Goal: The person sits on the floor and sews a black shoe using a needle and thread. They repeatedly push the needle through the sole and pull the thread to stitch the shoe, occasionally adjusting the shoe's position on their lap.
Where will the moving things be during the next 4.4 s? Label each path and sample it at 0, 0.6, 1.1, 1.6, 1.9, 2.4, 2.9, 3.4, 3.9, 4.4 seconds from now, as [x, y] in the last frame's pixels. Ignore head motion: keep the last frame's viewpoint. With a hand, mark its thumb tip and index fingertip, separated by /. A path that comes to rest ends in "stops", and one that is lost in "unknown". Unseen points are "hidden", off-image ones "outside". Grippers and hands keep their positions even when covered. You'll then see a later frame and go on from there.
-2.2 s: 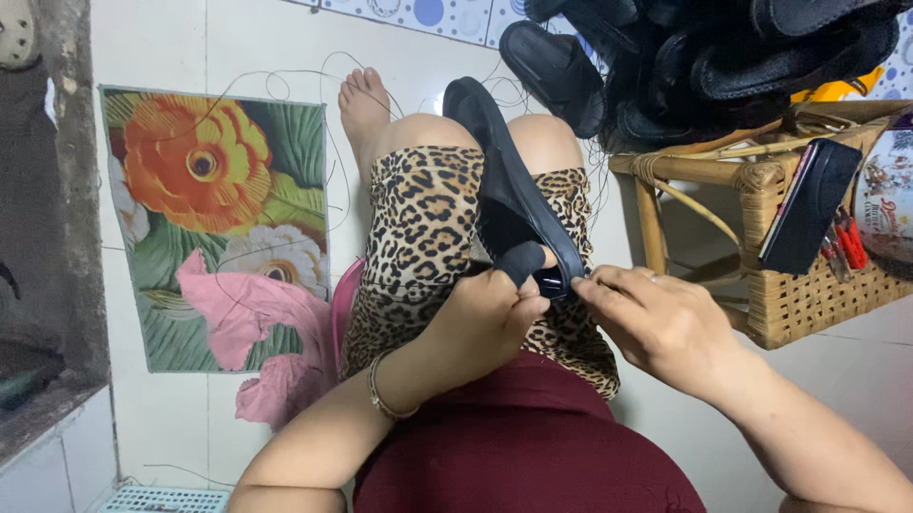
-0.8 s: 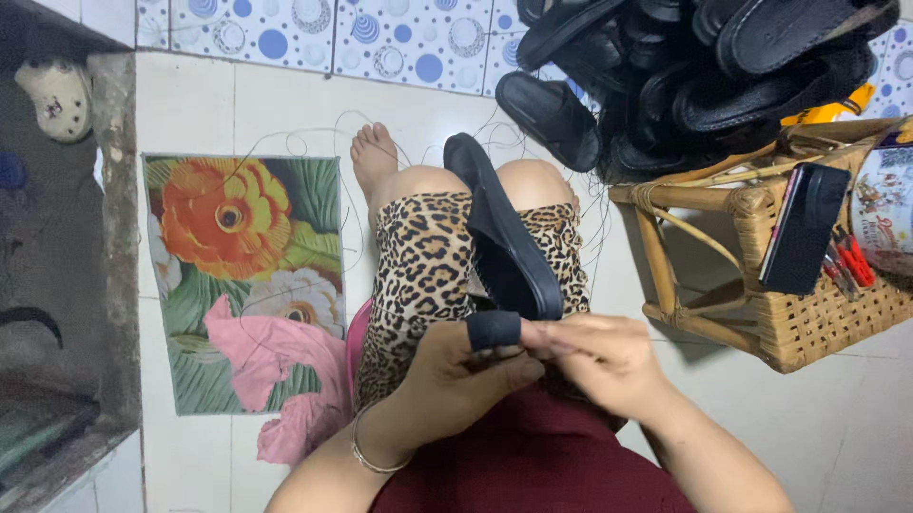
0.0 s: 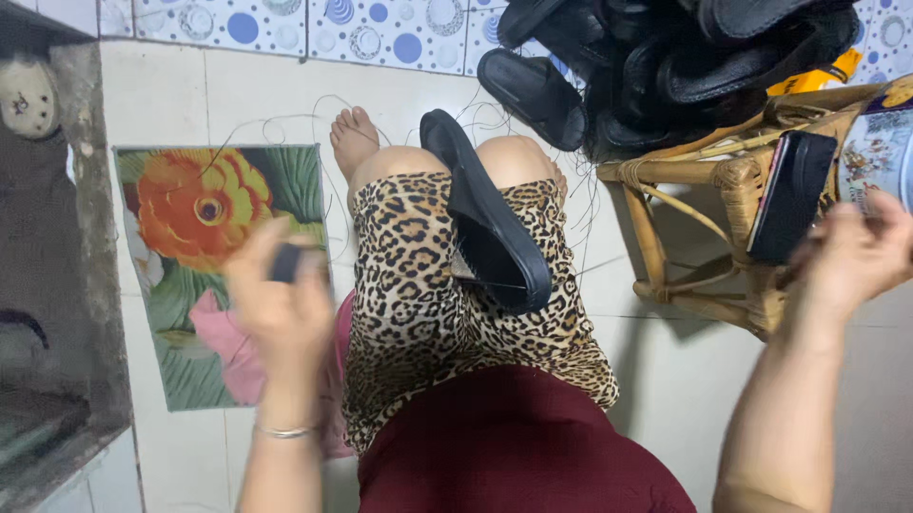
black slide sandal: [488, 214] [482, 214] [484, 211] [483, 215] [483, 212] [480, 203] [470, 198] [480, 207] [483, 210] [477, 205]
wooden-handled sewing awl: hidden [595, 283] [602, 262] [614, 265] [568, 286] [565, 289] [540, 284] [547, 285] [562, 292] [623, 281]
long black thread: [585, 266] [547, 291] [550, 270] [421, 284] [438, 278] [459, 283] [483, 289] [508, 296] [528, 293] [566, 293]
left hand: [306, 250]/[281, 226] [510, 293]/[469, 300] [494, 269]/[470, 276] [250, 258]/[239, 277] [387, 249]/[372, 238] [532, 311]/[504, 243] [521, 313]/[505, 247] [539, 356]/[507, 364] [523, 297]/[499, 315] [519, 279]/[509, 277]
right hand: [844, 209]/[869, 201] [544, 287]/[574, 303] [558, 256]/[587, 279] [614, 286]/[591, 232] [589, 300]/[550, 278] [609, 305]/[552, 280] [546, 293]/[550, 283] [558, 292]/[571, 288] [585, 296]/[559, 286] [603, 291]/[594, 306]

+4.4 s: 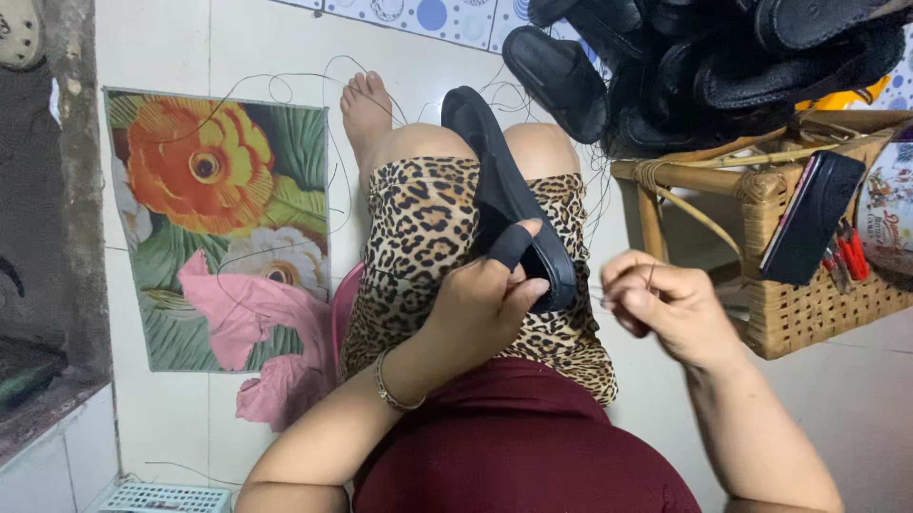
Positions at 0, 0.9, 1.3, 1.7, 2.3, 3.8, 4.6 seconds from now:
wooden-handled sewing awl: [646, 289] [615, 302] [612, 345] [656, 296] [592, 313] [575, 301] [564, 297]
long black thread: [588, 296] [557, 309] [501, 301] [507, 290] hidden [423, 294] hidden
left hand: [545, 279]/[532, 275] [510, 285]/[521, 253] [468, 279]/[458, 245] [395, 279]/[409, 290] [532, 373]/[513, 377] [316, 261]/[300, 246] [544, 322]/[511, 244]
right hand: [625, 298]/[612, 311] [583, 299]/[583, 316] [575, 349]/[563, 354] [638, 267]/[641, 277] [564, 307]/[562, 285] [597, 321]/[560, 289] [593, 309]/[551, 288]

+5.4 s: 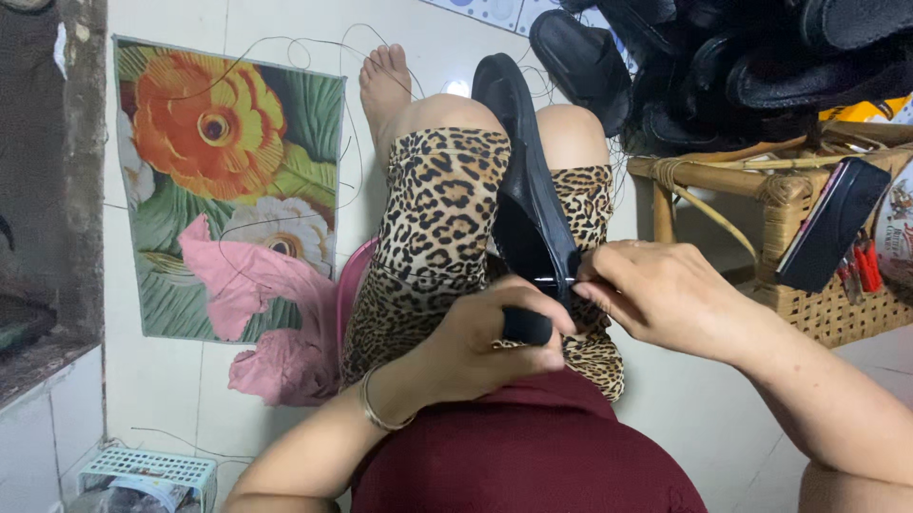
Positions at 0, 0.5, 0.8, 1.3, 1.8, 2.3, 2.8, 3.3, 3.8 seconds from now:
wooden-handled sewing awl: [582, 282] [593, 289] [693, 292] [654, 313] [679, 269] [644, 276] [608, 282] [608, 262] hidden
long black thread: [549, 289] [557, 281] [613, 281] [543, 282] [521, 272] [534, 279] [527, 280] [520, 281] [514, 281]
left hand: [558, 344]/[547, 340] [540, 295]/[540, 279] [518, 251]/[537, 225] [524, 253]/[507, 283] [443, 253]/[449, 250] [503, 292]/[502, 286] [530, 279]/[486, 288] [531, 257]/[496, 275] [403, 299]/[402, 303]
right hand: [582, 290]/[595, 284] [618, 306]/[578, 274] [709, 300]/[664, 253] [619, 325]/[624, 346] [656, 240]/[655, 251] [641, 246]/[648, 211] [558, 271]/[581, 295] [568, 247]/[584, 276] [539, 225]/[559, 173]

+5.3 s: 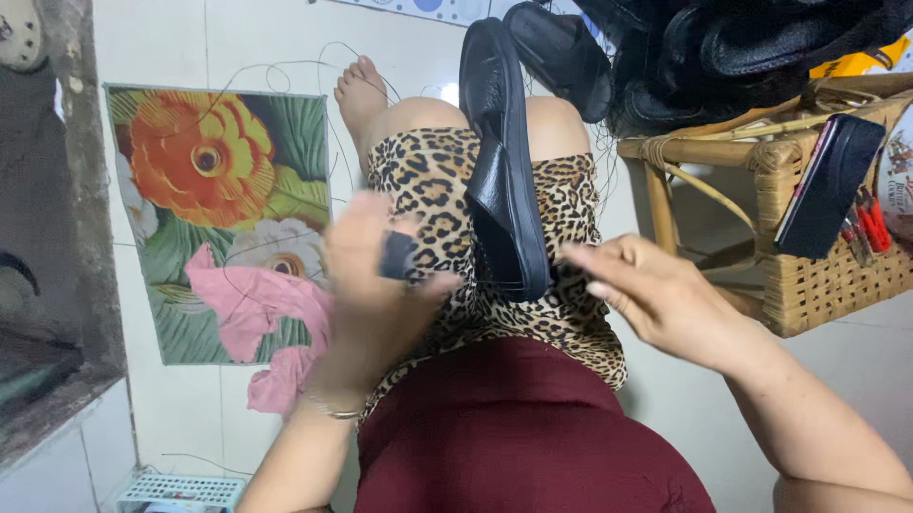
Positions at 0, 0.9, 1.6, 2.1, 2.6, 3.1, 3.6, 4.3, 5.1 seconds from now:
wooden-handled sewing awl: [593, 274] [565, 277] [556, 280] [555, 281] [550, 282] [614, 288] [614, 288] [614, 288] [548, 280]
long black thread: [492, 282] hidden hidden [528, 293] [514, 295] [501, 296] [515, 295] [510, 283] [500, 304]
left hand: [459, 268]/[412, 237] [538, 301]/[506, 217] [539, 318]/[523, 250] [540, 326]/[520, 322] [550, 326]/[504, 333] [497, 320]/[486, 325] [498, 321]/[495, 329] [467, 322]/[467, 314] [499, 316]/[494, 311]
right hand: [600, 284]/[572, 243] [625, 304]/[556, 267] [557, 286]/[557, 271] [558, 288]/[568, 282] [552, 288]/[566, 284] [629, 231]/[628, 220] [798, 188]/[860, 174] [638, 256]/[656, 218] [544, 283]/[552, 269]

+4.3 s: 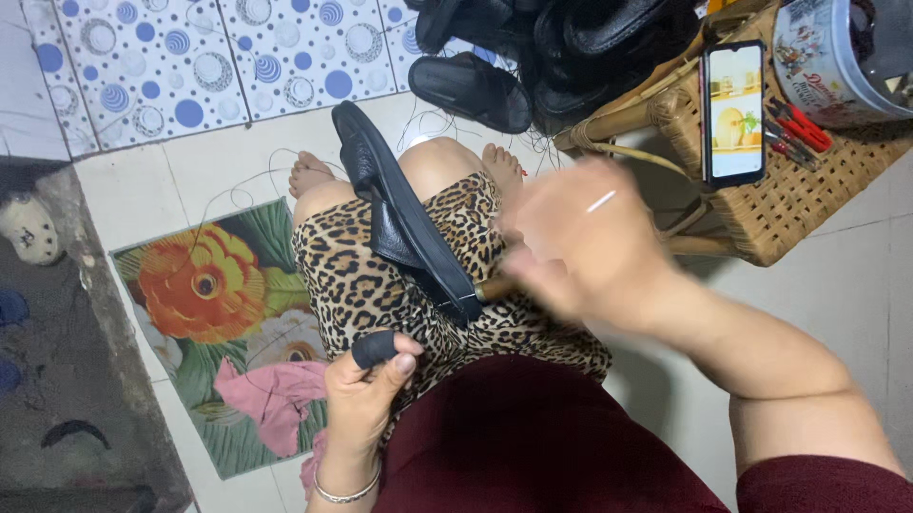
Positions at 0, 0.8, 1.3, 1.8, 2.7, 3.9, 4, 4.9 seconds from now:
black slide sandal: [405, 217] [399, 210] [395, 211] [398, 213] [357, 225] stops
wooden-handled sewing awl: [492, 289] [463, 294] [470, 302] [601, 261] [526, 299] [515, 285] [514, 295] [513, 308]
long black thread: [442, 308] [425, 331] [478, 307] [526, 284] [444, 313] hidden hidden hidden
left hand: [411, 356]/[412, 349] [426, 342]/[423, 339] [464, 333]/[457, 331] [415, 311]/[413, 288] [417, 291]/[411, 289] [489, 388]/[466, 382] [467, 382]/[460, 331] [461, 312]/[441, 329]
right hand: [517, 249]/[514, 212] [468, 297]/[473, 282] [481, 301]/[470, 291] [598, 284]/[556, 243] [505, 317]/[527, 334] [493, 283]/[482, 270] [487, 298]/[492, 302] [481, 314]/[486, 309]

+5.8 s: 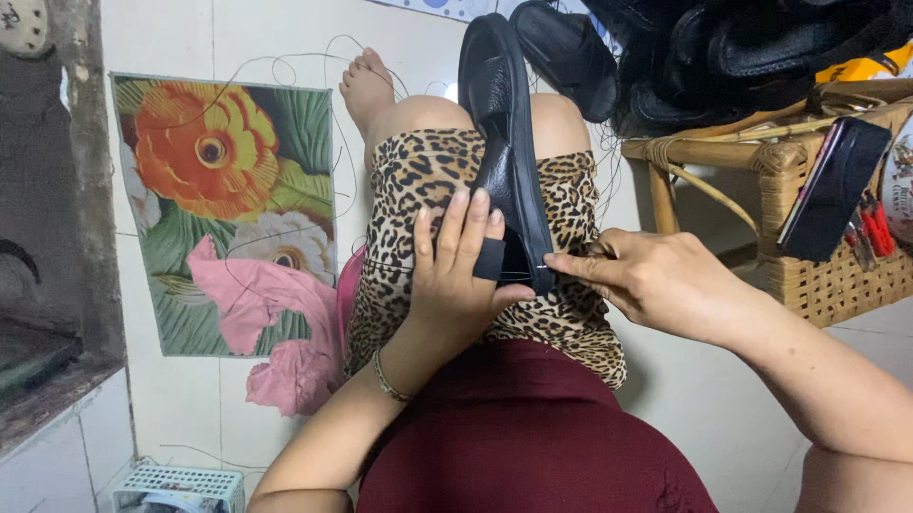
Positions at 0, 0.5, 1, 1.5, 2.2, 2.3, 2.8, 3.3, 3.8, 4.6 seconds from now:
wooden-handled sewing awl: [573, 269] [562, 269] [556, 267] [566, 270] [604, 254] [604, 280] [602, 276] [600, 271] [598, 267] hidden
long black thread: hidden hidden [402, 269] [529, 275] [527, 274] [528, 277] [509, 274] hidden hidden [494, 275]
left hand: [540, 299]/[501, 211] [540, 293]/[504, 208] [527, 300]/[505, 309] [523, 282]/[507, 287] [518, 250]/[516, 234] [515, 248]/[512, 257] [456, 253]/[457, 248] [495, 299]/[493, 295] [518, 261]/[467, 290] [447, 266]/[449, 271]
right hand: [591, 279]/[555, 262] [567, 276]/[553, 268] [557, 277]/[575, 271] [584, 284]/[561, 271] [584, 260]/[582, 286] [575, 291]/[586, 322] [574, 247]/[570, 252] [640, 212]/[641, 185] [547, 264]/[577, 286] [517, 278]/[540, 209]

